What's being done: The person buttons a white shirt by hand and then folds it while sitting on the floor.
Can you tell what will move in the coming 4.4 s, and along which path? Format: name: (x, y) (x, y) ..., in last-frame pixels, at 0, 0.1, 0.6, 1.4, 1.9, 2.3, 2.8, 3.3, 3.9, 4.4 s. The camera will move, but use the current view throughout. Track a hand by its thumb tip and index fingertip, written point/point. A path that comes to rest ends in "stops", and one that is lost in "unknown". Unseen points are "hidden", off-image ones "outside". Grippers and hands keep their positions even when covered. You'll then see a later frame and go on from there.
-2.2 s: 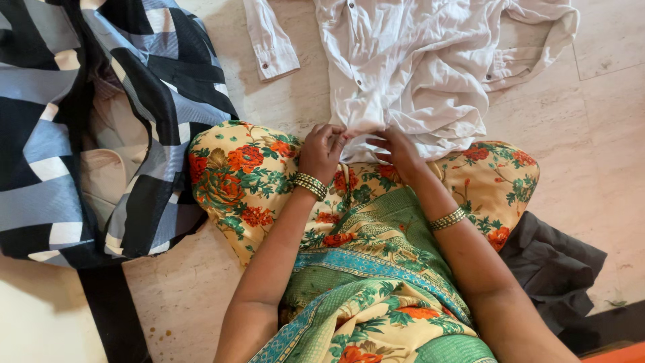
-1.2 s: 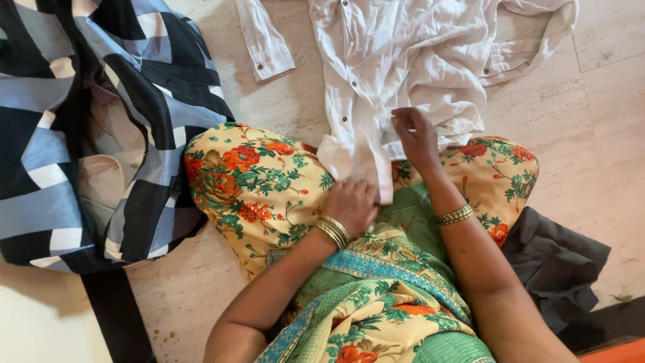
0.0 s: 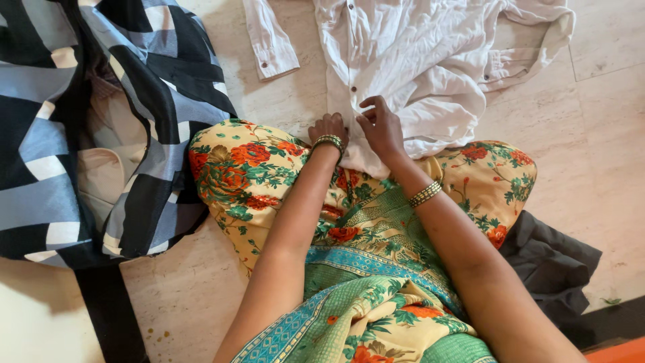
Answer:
white button-up shirt: (411, 55) (411, 54) (412, 53) (413, 56) (413, 58) (413, 56) (408, 67) (398, 75) (409, 72) (410, 75)
left hand: (345, 129)/(336, 121) (346, 129)/(339, 121) (349, 123)/(346, 118) (357, 123)/(352, 123) (359, 121)/(355, 123) (357, 118)/(352, 119) (348, 200)/(350, 194) (350, 243)/(340, 238) (340, 167)/(327, 161) (342, 155)/(350, 151)
right hand: (361, 117)/(367, 106) (358, 122)/(366, 110) (363, 126)/(372, 112) (363, 126)/(372, 112) (362, 127)/(369, 115) (365, 124)/(369, 115) (374, 153)/(387, 132) (391, 123)/(395, 120) (362, 165)/(367, 161) (359, 158)/(361, 158)

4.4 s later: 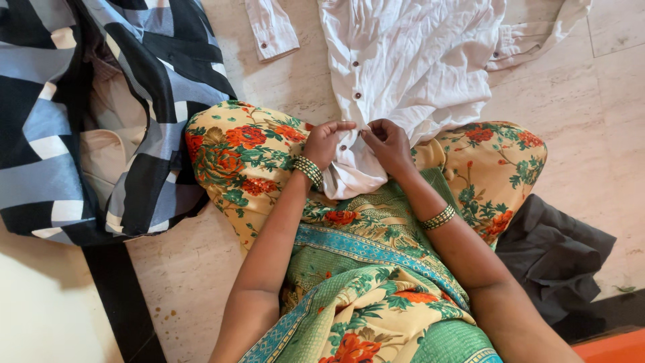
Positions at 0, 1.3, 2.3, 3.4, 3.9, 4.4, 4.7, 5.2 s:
left hand: (346, 129)/(354, 125) (357, 130)/(357, 127) (353, 126)/(348, 111) (359, 154)/(360, 150) (356, 149)/(357, 146) (353, 150)/(354, 144) (352, 149)/(354, 139) (347, 144)/(348, 136)
right hand: (363, 132)/(366, 132) (369, 132)/(367, 129) (396, 141)/(403, 136) (368, 153)/(367, 150) (363, 155)/(364, 151) (360, 157)/(362, 149) (360, 157)/(360, 145) (365, 164)/(371, 143)

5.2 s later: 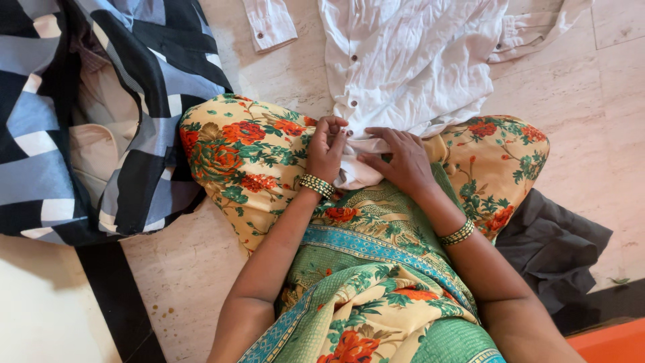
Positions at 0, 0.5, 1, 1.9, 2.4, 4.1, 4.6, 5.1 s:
white button-up shirt: (411, 38) (423, 29) (419, 36) (448, 53) (428, 50) (411, 19) outside outside
left hand: (347, 135)/(347, 127) (376, 194)/(369, 136) (354, 141)/(348, 136) (309, 185)/(301, 154) (356, 171)/(359, 136) outside unknown
right hand: (365, 154)/(371, 133) (410, 142)/(422, 123) (454, 119)/(467, 107) (556, 205)/(563, 180) (478, 138)/(490, 119) outside unknown

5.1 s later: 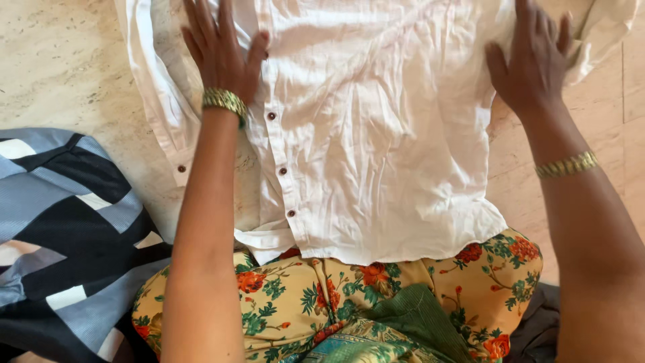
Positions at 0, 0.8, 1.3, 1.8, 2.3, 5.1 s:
white button-up shirt: (373, 66) (352, 113) (364, 156) (346, 191) (359, 125) hidden
left hand: (267, 27)/outside (304, 270)/(268, 221) (277, 274)/(273, 241) (275, 338)/(255, 296) (219, 191)/(215, 183) unknown
right hand: (501, 31)/(506, 14) (462, 217)/(458, 172) (505, 247)/(488, 233) (511, 283)/(524, 251) (406, 238)/(419, 209) unknown

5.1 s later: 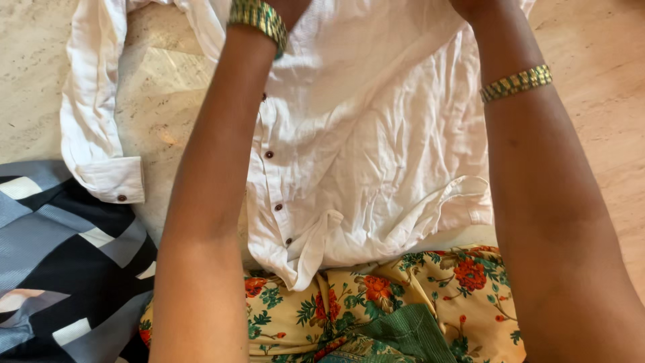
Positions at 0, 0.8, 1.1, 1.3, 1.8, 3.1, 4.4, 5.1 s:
white button-up shirt: hidden (373, 168) (378, 162) (369, 151) (365, 177) (365, 176) (365, 199) (366, 173)

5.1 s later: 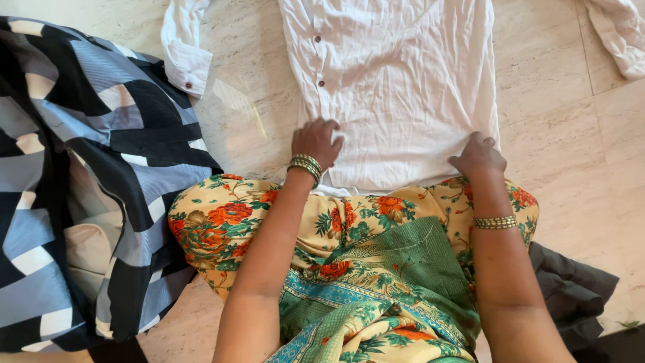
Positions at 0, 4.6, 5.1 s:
white button-up shirt: (393, 55) (393, 8) (404, 38)
left hand: (338, 139)/(333, 129) (331, 83)/(326, 63) (334, 87)/(329, 65)
right hand: (449, 156)/(473, 137) (305, 14)/outside (445, 33)/(477, 4)

